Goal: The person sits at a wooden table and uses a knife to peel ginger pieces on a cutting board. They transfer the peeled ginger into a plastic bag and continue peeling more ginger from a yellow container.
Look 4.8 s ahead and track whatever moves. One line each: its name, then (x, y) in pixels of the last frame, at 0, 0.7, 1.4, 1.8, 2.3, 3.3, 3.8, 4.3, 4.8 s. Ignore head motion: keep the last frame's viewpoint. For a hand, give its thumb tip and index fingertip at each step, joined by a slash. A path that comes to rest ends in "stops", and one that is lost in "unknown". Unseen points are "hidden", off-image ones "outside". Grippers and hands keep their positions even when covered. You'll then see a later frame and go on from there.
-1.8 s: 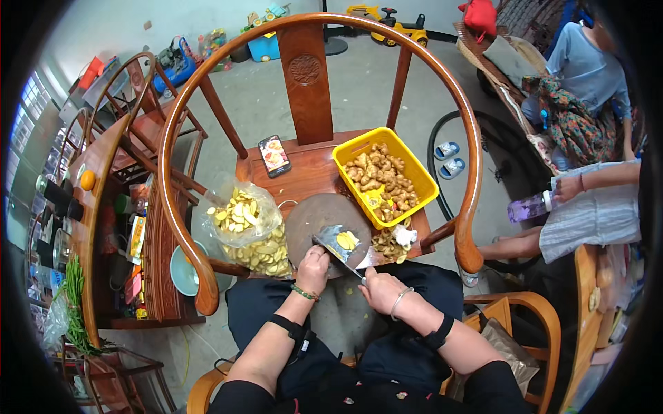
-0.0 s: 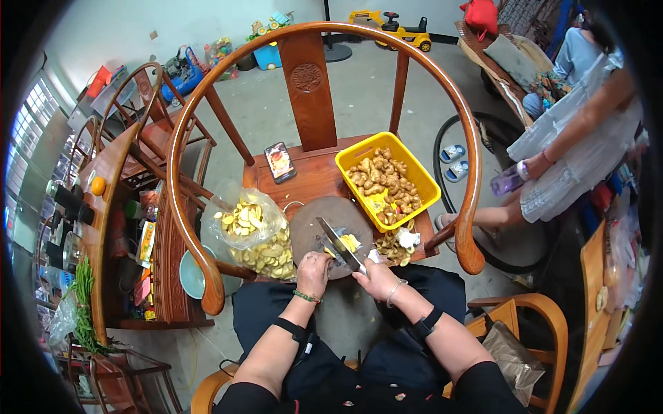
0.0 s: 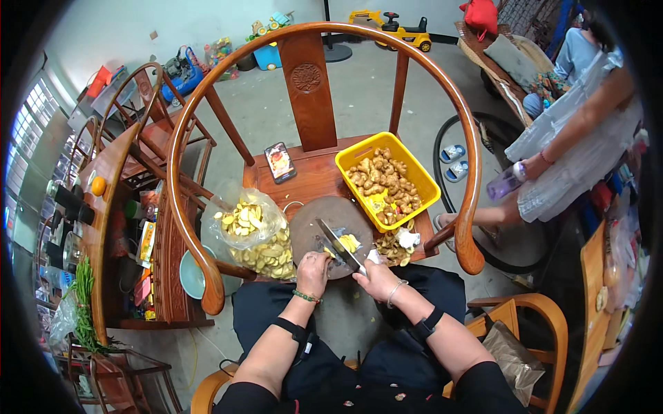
steel cleaver: (340, 245) (336, 259) (336, 258) (330, 256) (320, 233) (342, 230) (331, 242) (353, 229) (377, 238)
left hand: (327, 260)/(329, 255) (324, 262)/(325, 260) (322, 264)/(328, 258) (321, 267)/(326, 260) (321, 255)/(322, 253) (322, 239)/(321, 235) (302, 226)/(316, 226) (318, 231)/(321, 228) (346, 269)/(322, 228)
right hand: (352, 274)/(365, 270) (356, 290)/(368, 283) (358, 289)/(370, 284) (349, 284)/(360, 279) (331, 264)/(339, 258) (346, 252)/(352, 258) (343, 258)/(344, 269) (356, 255)/(360, 262) (386, 264)/(394, 272)

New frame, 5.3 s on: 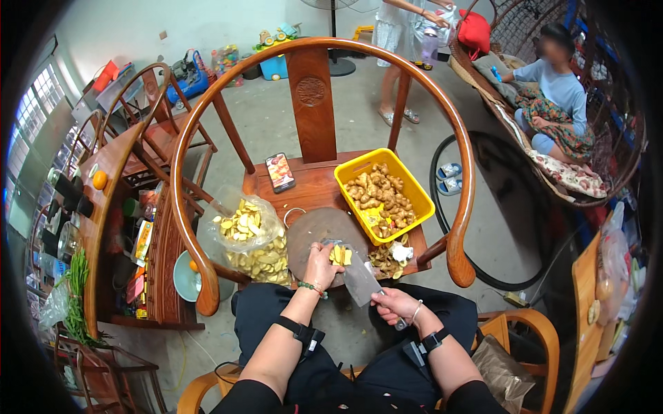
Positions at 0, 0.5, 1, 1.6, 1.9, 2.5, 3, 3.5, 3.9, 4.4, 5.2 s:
steel cleaver: (359, 279) (318, 256) (271, 220) (314, 229) (322, 233) (318, 247) (334, 265) (332, 266) (330, 267) (328, 268) (350, 245)
bunch of yellow ginger slices: (340, 255) (284, 224) (245, 214) hidden hidden hidden hidden hidden hidden hidden hidden
knobby unpeeled ginger piece: hidden hidden hidden hidden hidden hidden hidden hidden hidden (381, 181) (323, 256)
left hand: (342, 269)/(333, 245) (300, 236)/(285, 211) (246, 221)/(236, 208) (217, 233)/(215, 236) (203, 239)/(202, 243) (320, 202)/(323, 192) (361, 208)/(359, 205) (363, 211)/(362, 207) (366, 214)/(362, 211) (382, 195)/(385, 189) (317, 253)/(317, 247)
right hand: (373, 295)/(376, 303) (336, 275)/(344, 282) (287, 253)/(302, 247) (326, 267)/(335, 269) (332, 268)/(342, 269) (333, 278)/(342, 272) (351, 277)/(348, 274) (342, 279)/(340, 277) (342, 279)/(339, 278) (346, 274)/(346, 272) (358, 274)/(369, 275)

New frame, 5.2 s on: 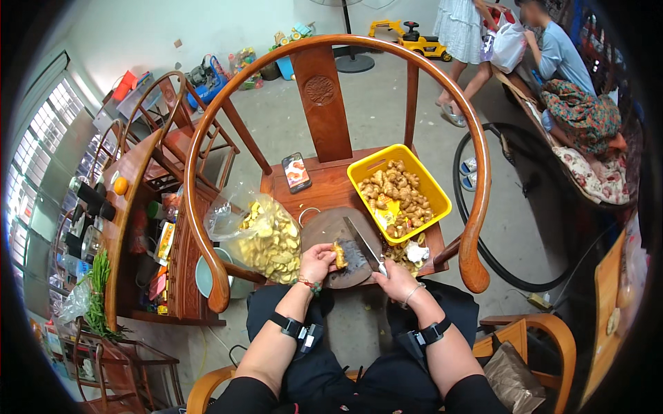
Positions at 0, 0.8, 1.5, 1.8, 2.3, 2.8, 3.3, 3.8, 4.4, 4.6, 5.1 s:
steel cleaver: (365, 244) (362, 247) (359, 256) (355, 260) (357, 264) (370, 255) (366, 246) (356, 256) stops
left hand: (333, 252)/(333, 246) (347, 264)/(345, 255) (341, 268)/(350, 257) (340, 268)/(350, 258) (340, 269)/(351, 260) (339, 267)/(346, 260) stops
right hand: (372, 275)/(383, 275) (375, 276)/(386, 271) (379, 289)/(389, 282) (379, 292)/(388, 286) (381, 293)/(387, 292) (386, 284)/(396, 280) (379, 279)/(390, 274) (366, 283)/(378, 273) (365, 283)/(376, 278) stops

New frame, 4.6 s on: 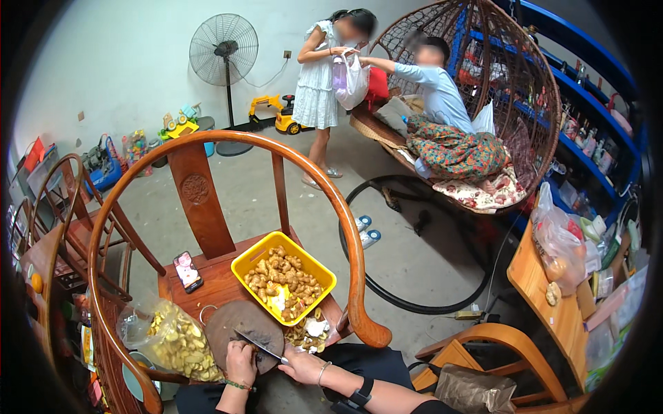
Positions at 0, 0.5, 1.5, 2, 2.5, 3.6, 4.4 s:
right hand: (280, 367)/(288, 356) (279, 367)/(289, 359) (279, 368)/(289, 359) (278, 369)/(288, 361) (278, 366)/(286, 358) (289, 368)/(297, 359) (292, 370)/(300, 365)

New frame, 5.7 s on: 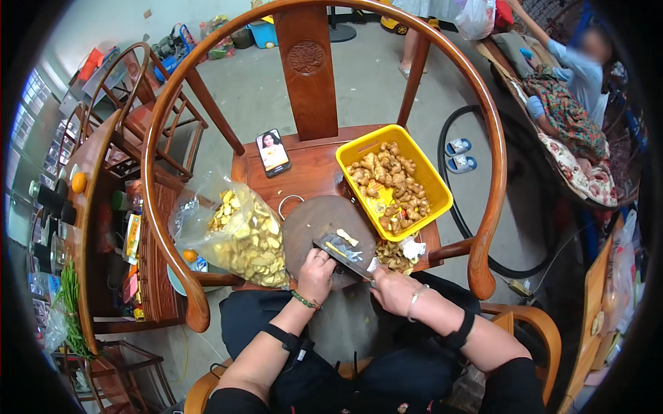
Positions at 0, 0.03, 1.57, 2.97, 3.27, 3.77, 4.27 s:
steel cleaver: (343, 259) (341, 260) (365, 256) (350, 259) (342, 255) (383, 254) (360, 251)
thin long ginger slice: (347, 237) (347, 237) (347, 237) (347, 237) (347, 237) (347, 238) (330, 228)
thin ginger slice: (337, 249) (335, 250) (331, 237) (333, 241) (332, 239) hidden hidden
left hand: (328, 268)/(335, 261) (328, 269)/(335, 262) (331, 240)/(329, 232) (329, 250)/(324, 253) (326, 248)/(320, 251) (337, 230)/(341, 226) (318, 229)/(317, 227)
right hand: (368, 289)/(378, 279) (365, 287)/(376, 278) (384, 293)/(394, 285) (372, 292)/(383, 285) (361, 283)/(372, 276) (402, 293)/(412, 285) (379, 286)/(388, 275)

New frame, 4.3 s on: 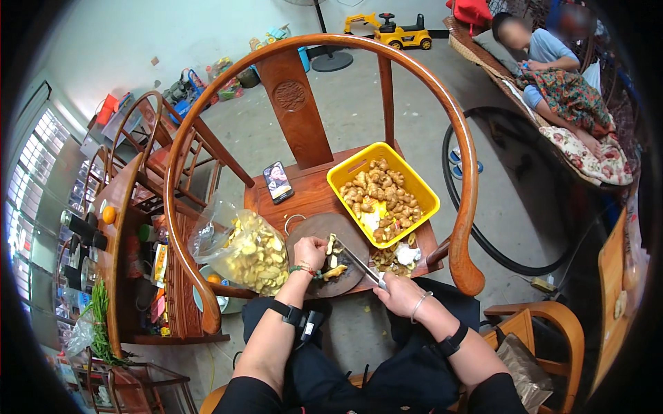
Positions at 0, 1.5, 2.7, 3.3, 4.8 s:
steel cleaver: (357, 261) (363, 253) (362, 261) (365, 267) (342, 256)
thin long ginger slice: (331, 243) (338, 258) (330, 242) hidden hidden
left hand: (323, 246)/(322, 244) (335, 253)/(334, 251) (328, 241)/(325, 240) (251, 223)/(250, 215) (269, 191)/(268, 192)
right hand: (377, 292)/(387, 282) (377, 287)/(389, 282) (383, 300)/(394, 289) (384, 302)/(396, 295) (356, 292)/(369, 283)

